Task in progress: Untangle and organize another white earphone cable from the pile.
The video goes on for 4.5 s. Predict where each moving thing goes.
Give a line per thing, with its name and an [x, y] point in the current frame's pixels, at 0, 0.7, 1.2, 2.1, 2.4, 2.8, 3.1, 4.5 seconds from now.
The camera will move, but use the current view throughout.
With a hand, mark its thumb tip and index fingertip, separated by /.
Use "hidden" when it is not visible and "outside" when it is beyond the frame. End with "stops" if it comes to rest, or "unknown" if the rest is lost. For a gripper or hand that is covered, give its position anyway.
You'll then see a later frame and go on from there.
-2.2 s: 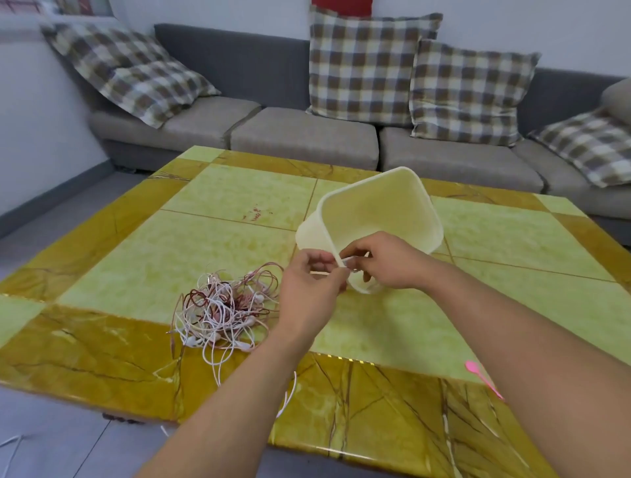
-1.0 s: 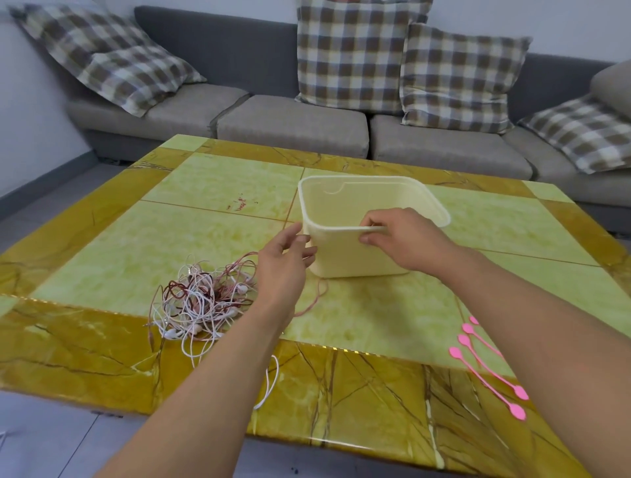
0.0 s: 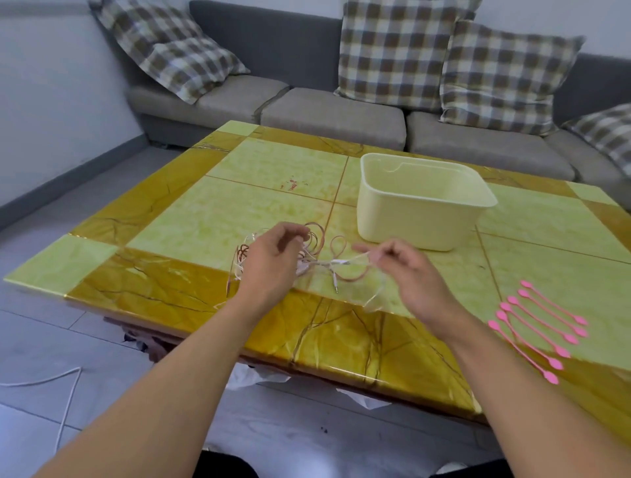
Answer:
untied white earphone cable: [350, 261] [374, 294] [405, 250] [384, 299] [385, 290] [388, 283] [386, 285] [401, 297]
tangled pile of earphone cables: [271, 258] [316, 267] [321, 267] [342, 286] [339, 289] [343, 281] [343, 281] [355, 291]
left hand: [293, 237]/[306, 230] [319, 283]/[323, 248] [328, 274]/[339, 256] [370, 285]/[375, 259] [372, 274]/[360, 277] [362, 252]/[365, 267] [362, 251]/[372, 259] [351, 253]/[356, 224]
right hand: [371, 256]/[372, 267] [388, 311]/[397, 314] [448, 236]/[444, 248] [387, 278]/[390, 277] [393, 274]/[393, 274] [397, 268]/[399, 274] [387, 279]/[383, 278] [402, 292]/[409, 288]

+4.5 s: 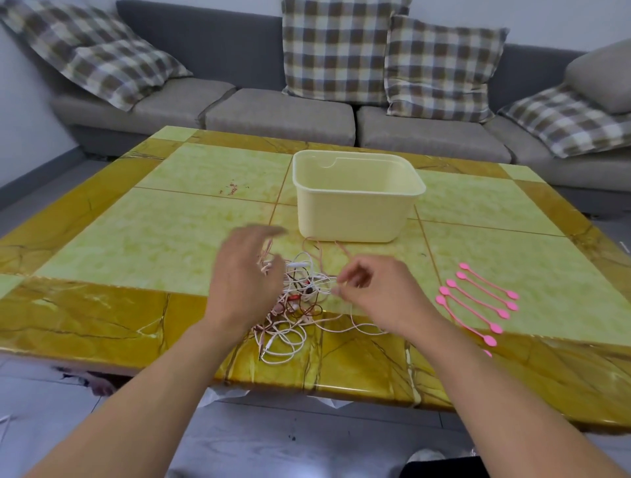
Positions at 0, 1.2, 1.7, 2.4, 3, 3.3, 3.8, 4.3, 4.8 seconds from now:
untied white earphone cable: [333, 296] [340, 270] [314, 296] [343, 270] [332, 302] [335, 297] [340, 295] [330, 289] [347, 293]
tangled pile of earphone cables: [284, 296] [263, 273] [271, 275] [263, 271] [243, 283] [226, 283] stops
left hand: [278, 256]/[279, 226] [256, 271]/[269, 248] [251, 289]/[270, 268] [270, 284]/[256, 239] [245, 287]/[257, 255] [324, 294]/[317, 285] [303, 271]/[298, 274] [314, 260]/[320, 275] [300, 277]/[306, 290]
right hand: [334, 291]/[340, 286] [357, 255]/[345, 248] [323, 274]/[327, 254] [388, 210]/[376, 210] [331, 309]/[347, 300] [334, 285]/[340, 283] [349, 272]/[352, 273] [338, 269]/[341, 269] [351, 255]/[356, 257]

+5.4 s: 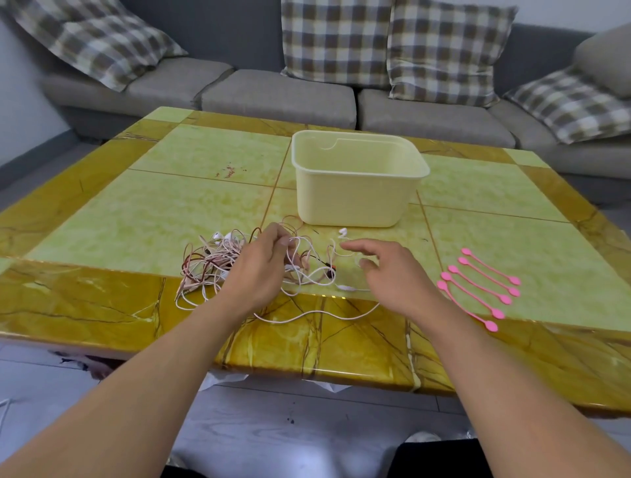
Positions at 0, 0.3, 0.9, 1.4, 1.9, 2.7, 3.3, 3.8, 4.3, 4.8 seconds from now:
untied white earphone cable: [335, 284] [329, 287] [362, 256] [343, 278] [318, 272] [330, 291] [342, 245] [354, 277] [356, 246] [372, 258]
tangled pile of earphone cables: [221, 266] [221, 266] [226, 266] [228, 268] [229, 264] [231, 268] [206, 262] [209, 252] [206, 251] [191, 245]
left hand: [284, 235]/[292, 249] [290, 240]/[298, 253] [282, 266]/[272, 241] [270, 262]/[264, 242] [250, 258]/[249, 252] [243, 252]/[246, 246] [279, 282]/[297, 251] [232, 267]/[249, 255] [248, 264]/[241, 245] [206, 262]/[220, 239]
right hand: [361, 260]/[340, 241] [328, 278]/[324, 276] [397, 203]/[398, 203] [356, 233]/[360, 232] [322, 252]/[317, 245] [327, 295]/[334, 289] [353, 231]/[352, 239] [327, 267]/[332, 257] [360, 217]/[346, 224] [380, 212]/[377, 216]

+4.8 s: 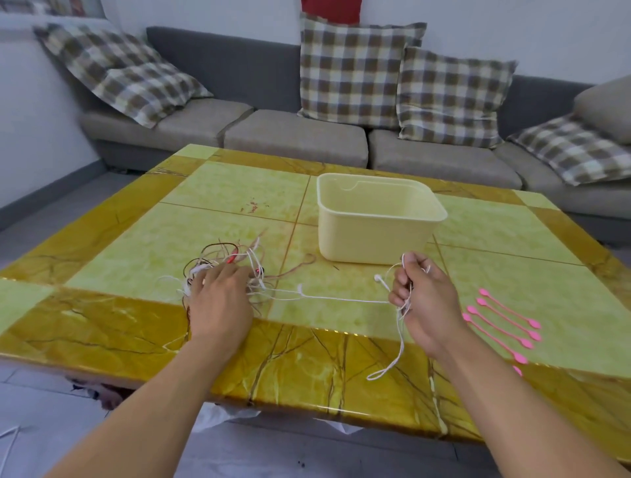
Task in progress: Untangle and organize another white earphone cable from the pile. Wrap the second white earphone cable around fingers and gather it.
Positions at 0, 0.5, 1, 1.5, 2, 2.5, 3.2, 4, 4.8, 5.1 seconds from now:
untied white earphone cable: [396, 301] [409, 298] [393, 283] [375, 305] [363, 302] [380, 302] [374, 311] [370, 322] [375, 316] [369, 317]
left hand: [234, 297]/[248, 275] [301, 308]/[289, 241] [350, 288]/[356, 292] [290, 259]/[308, 273] [323, 275]/[336, 289] [344, 297]/[324, 318] [331, 280]/[339, 260] [324, 293]/[321, 270] [367, 289]/[391, 338] [360, 292]/[392, 313]
right hand: [404, 256]/[401, 260] [413, 246]/[410, 250] [413, 261]/[393, 263] [397, 273]/[394, 273] [354, 286]/[354, 255] [387, 263]/[373, 265] [354, 345]/[339, 339] [361, 354]/[364, 361] [372, 292]/[375, 296] [374, 289]/[370, 290]

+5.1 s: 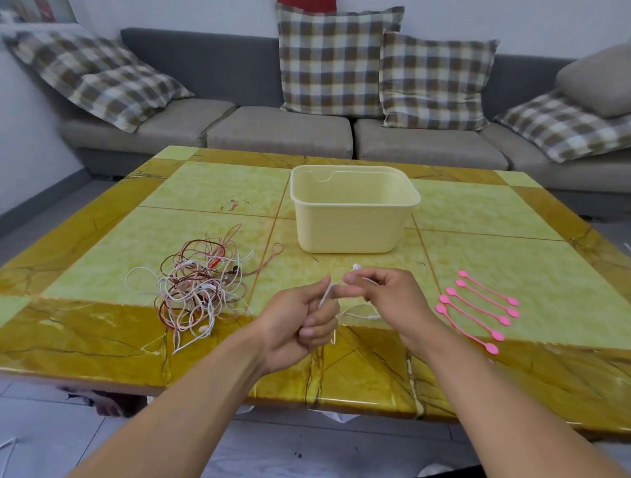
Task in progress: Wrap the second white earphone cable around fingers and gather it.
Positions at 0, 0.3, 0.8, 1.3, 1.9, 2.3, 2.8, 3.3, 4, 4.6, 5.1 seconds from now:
untied white earphone cable: [340, 304] [331, 305] [329, 306] [328, 307] [333, 307] [313, 303] [344, 309] [312, 315] [336, 301] [321, 299] [347, 306]
left hand: [330, 279]/[361, 297] [310, 259]/[337, 269] [316, 263]/[321, 289] [319, 272]/[346, 268] [344, 289]/[371, 280] [298, 281]/[300, 255] [332, 287]/[360, 308] [292, 259]/[296, 241] [341, 278]/[361, 311] [311, 272]/[329, 272] [333, 278]/[338, 304]
right hand: [344, 275]/[341, 277] [321, 296]/[315, 302] [323, 283]/[319, 291] [337, 276]/[330, 283] [348, 297]/[336, 304] [312, 328]/[311, 331] [339, 272]/[339, 278] [308, 323]/[301, 333] [342, 278]/[345, 299] [333, 307]/[331, 329] [343, 287]/[349, 301]

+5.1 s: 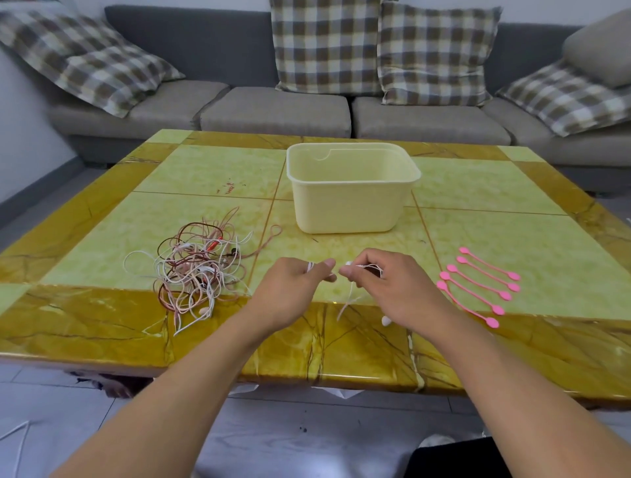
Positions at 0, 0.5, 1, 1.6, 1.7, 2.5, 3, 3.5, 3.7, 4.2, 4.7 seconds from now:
untied white earphone cable: [347, 284] [354, 280] [308, 278] [316, 268] [307, 264] [337, 290] [337, 299] [345, 298] [346, 298] [342, 312] [347, 298]
left hand: [332, 256]/[338, 283] [323, 241]/[350, 246] [285, 245]/[308, 240] [307, 233]/[333, 234] [299, 236]/[319, 225] [339, 250]/[333, 304] [339, 258]/[324, 320] [342, 264]/[333, 308] [341, 269]/[347, 299] [335, 285]/[355, 289] [332, 264]/[329, 247]
right hand: [342, 265]/[349, 279] [347, 255]/[338, 273] [326, 295]/[325, 315] [324, 275]/[315, 282] [313, 290]/[318, 314] [335, 283]/[343, 277] [333, 293]/[339, 296] [335, 285]/[343, 297] [337, 281]/[347, 294] [338, 305]/[345, 295] [350, 283]/[357, 283]

